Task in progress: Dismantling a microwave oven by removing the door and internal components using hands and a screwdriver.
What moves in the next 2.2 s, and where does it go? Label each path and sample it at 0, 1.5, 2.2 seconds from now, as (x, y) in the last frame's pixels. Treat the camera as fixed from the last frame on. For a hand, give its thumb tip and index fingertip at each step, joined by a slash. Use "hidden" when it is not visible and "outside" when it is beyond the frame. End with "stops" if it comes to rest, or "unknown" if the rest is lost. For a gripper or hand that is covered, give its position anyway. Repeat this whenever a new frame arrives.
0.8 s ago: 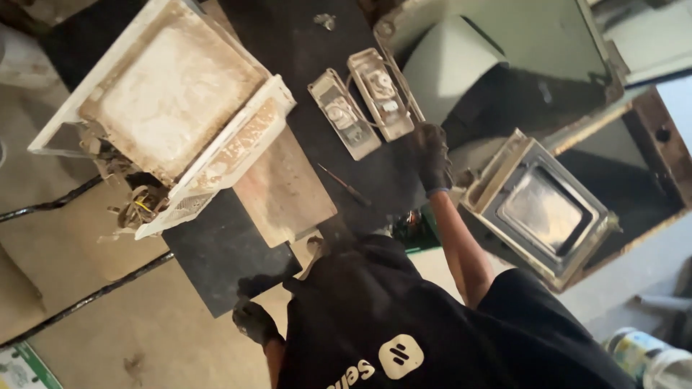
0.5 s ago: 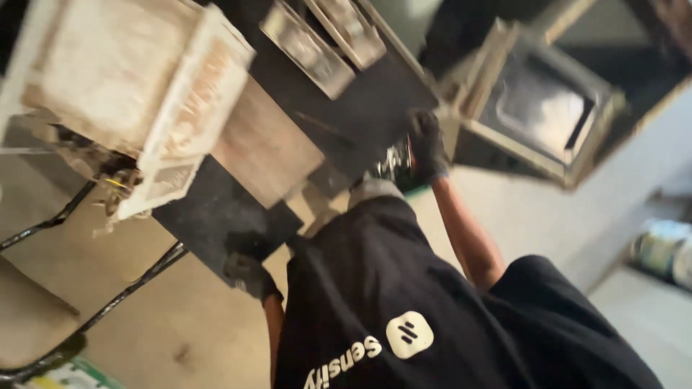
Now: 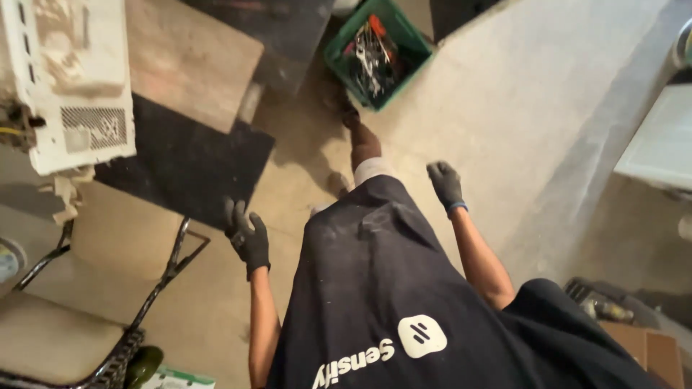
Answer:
small metal hand tool: hidden (389, 60) outside
right hand: (427, 166)/(428, 172) (384, 56)/(385, 51) outside

